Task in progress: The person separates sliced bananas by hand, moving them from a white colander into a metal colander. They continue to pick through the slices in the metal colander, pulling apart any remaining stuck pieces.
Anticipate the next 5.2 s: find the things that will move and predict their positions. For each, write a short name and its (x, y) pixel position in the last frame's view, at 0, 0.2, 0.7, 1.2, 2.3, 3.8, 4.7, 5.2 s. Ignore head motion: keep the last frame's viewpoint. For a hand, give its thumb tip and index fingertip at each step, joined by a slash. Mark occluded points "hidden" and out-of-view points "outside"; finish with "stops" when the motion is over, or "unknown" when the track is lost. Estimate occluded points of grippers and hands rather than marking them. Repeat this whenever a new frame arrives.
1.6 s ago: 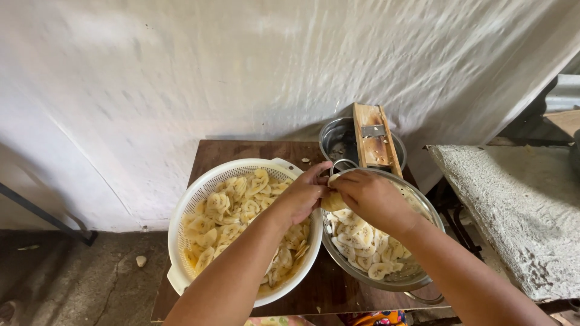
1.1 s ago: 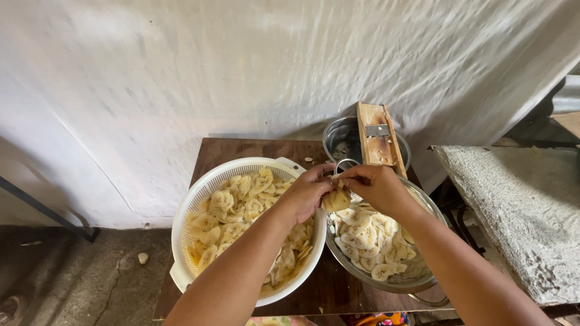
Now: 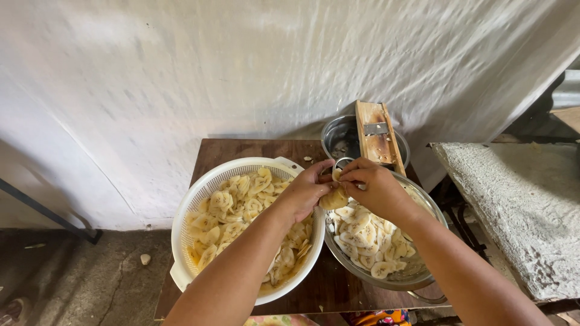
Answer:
clump of banana slices: (334, 196) (334, 196) (335, 195) (336, 195) (343, 211) (344, 205) (352, 217) (351, 213)
left hand: (333, 187)/(334, 164) (334, 189)/(335, 164) (334, 183)/(335, 164) (334, 182)/(337, 166) (350, 201)/(353, 180) (345, 197)/(346, 176) (355, 213)/(357, 187) (352, 207)/(352, 194)
right hand: (343, 187)/(341, 179) (345, 187)/(342, 177) (347, 183)/(344, 175) (356, 175)/(353, 170) (360, 188)/(356, 179) (362, 200)/(354, 188) (376, 207)/(374, 195) (398, 226)/(394, 217)

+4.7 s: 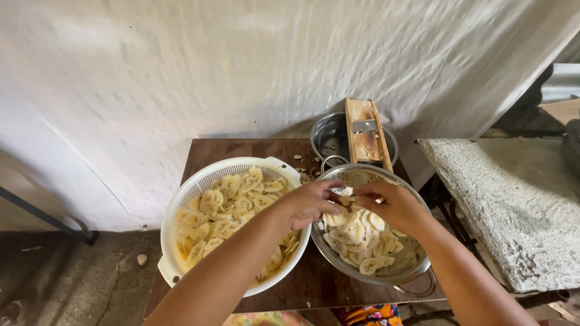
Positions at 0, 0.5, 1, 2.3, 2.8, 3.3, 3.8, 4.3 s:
clump of banana slices: (336, 215) (337, 211) (337, 217) (335, 213) (336, 214) (340, 210) (346, 209) (344, 202)
left hand: (339, 211)/(342, 184) (337, 205)/(337, 191) (336, 209)/(336, 189) (332, 201)/(340, 192) (336, 204)/(341, 199) (337, 200)/(341, 196) (337, 217)/(346, 195) (342, 206)/(342, 187)
right hand: (360, 204)/(358, 193) (381, 222)/(378, 214) (352, 223)/(348, 208) (345, 217)/(345, 203) (347, 212)/(346, 200) (363, 209)/(362, 199) (360, 208)/(356, 191) (358, 212)/(354, 199)

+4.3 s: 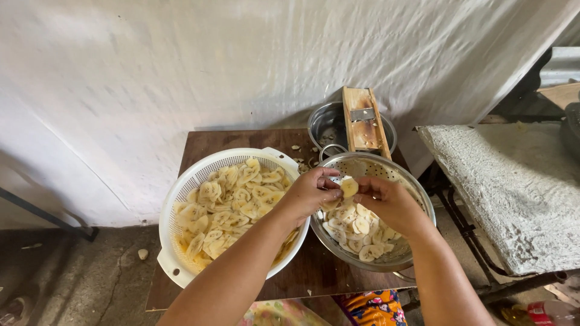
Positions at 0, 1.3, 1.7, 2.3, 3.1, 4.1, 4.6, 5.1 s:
left hand: (340, 194)/(340, 175) (331, 201)/(333, 165) (338, 197)/(334, 166) (334, 200)/(340, 172) (338, 190)/(337, 171) (227, 188)/(224, 184) (207, 183)/(208, 178) (230, 175)/(231, 168)
right hand: (357, 199)/(352, 187) (345, 200)/(341, 187) (347, 196)/(342, 183) (360, 192)/(358, 179) (349, 202)/(345, 189) (372, 240)/(369, 227) (366, 245)/(362, 233) (364, 246)/(360, 238)

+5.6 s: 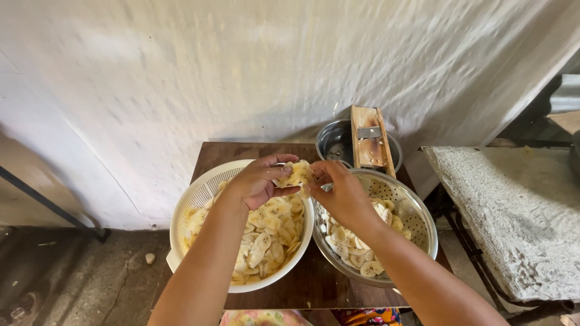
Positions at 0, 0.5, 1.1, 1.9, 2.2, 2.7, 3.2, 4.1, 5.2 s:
clump of banana slices: (296, 176) (277, 187) (304, 173) (346, 178) (355, 179) (341, 177) (336, 185) (344, 180) (351, 191)
left hand: (290, 167)/(297, 159) (274, 180)/(276, 171) (299, 172)/(304, 157) (345, 177)/(344, 173) (343, 179)/(340, 178) (342, 181)/(342, 171) (336, 172)/(339, 159) (337, 174)/(343, 156) (343, 191)/(340, 163)
right hand: (306, 187)/(311, 169) (283, 192)/(282, 184) (314, 173)/(316, 165) (357, 176)/(357, 174) (368, 178)/(369, 177) (357, 180)/(355, 174) (341, 194)/(345, 185) (354, 184)/(352, 182) (360, 193)/(356, 188)

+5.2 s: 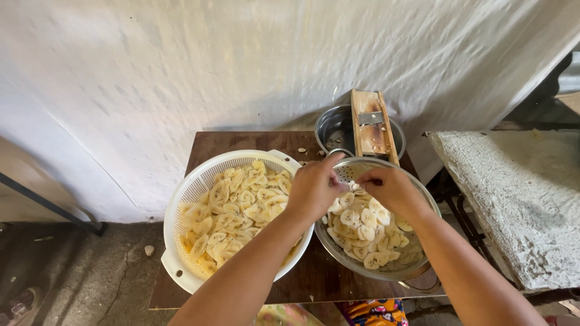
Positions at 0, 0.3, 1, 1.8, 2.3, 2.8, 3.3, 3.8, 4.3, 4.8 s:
clump of banana slices: hidden hidden hidden (265, 186) (329, 182) (330, 181) (326, 181) (318, 174) (325, 181) (317, 171)
left hand: (346, 187)/(342, 157) (341, 220)/(354, 193) (235, 187)/(231, 171) (252, 168)/(255, 166) (329, 181)/(323, 165) (336, 199)/(326, 163) (333, 196)/(324, 166) (319, 181)/(310, 158) (323, 181)/(322, 166) (311, 172)/(311, 156)
right hand: (363, 188)/(359, 182) (372, 201)/(367, 191) (370, 258)/(370, 250) (362, 257)/(359, 247) (344, 205)/(342, 190) (344, 204)/(342, 191) (344, 201)/(342, 186) (373, 186)/(372, 173) (344, 205)/(340, 191) (372, 184)/(372, 177)

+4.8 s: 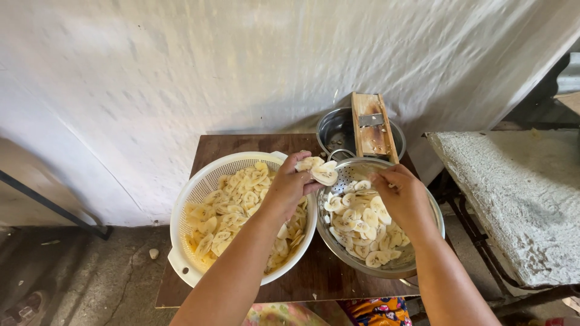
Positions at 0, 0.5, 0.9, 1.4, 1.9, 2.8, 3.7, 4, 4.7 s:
clump of banana slices: (318, 169) (329, 178) (328, 180) (325, 177) (325, 176) (331, 183) (335, 184) (338, 186) (343, 184)
left hand: (313, 170)/(312, 155) (329, 190)/(329, 163) (336, 195)/(330, 168) (323, 184)/(324, 166) (321, 180)/(326, 167) (326, 186)/(333, 172) (331, 195)/(339, 174) (335, 195)/(341, 175) (330, 188)/(340, 176)
right hand: (371, 181)/(372, 174) (339, 198)/(339, 189) (343, 198)/(339, 186) (373, 182)/(375, 170) (342, 194)/(339, 183) (355, 187)/(350, 181) (345, 197)/(342, 185) (351, 194)/(348, 187) (350, 191)/(348, 177)

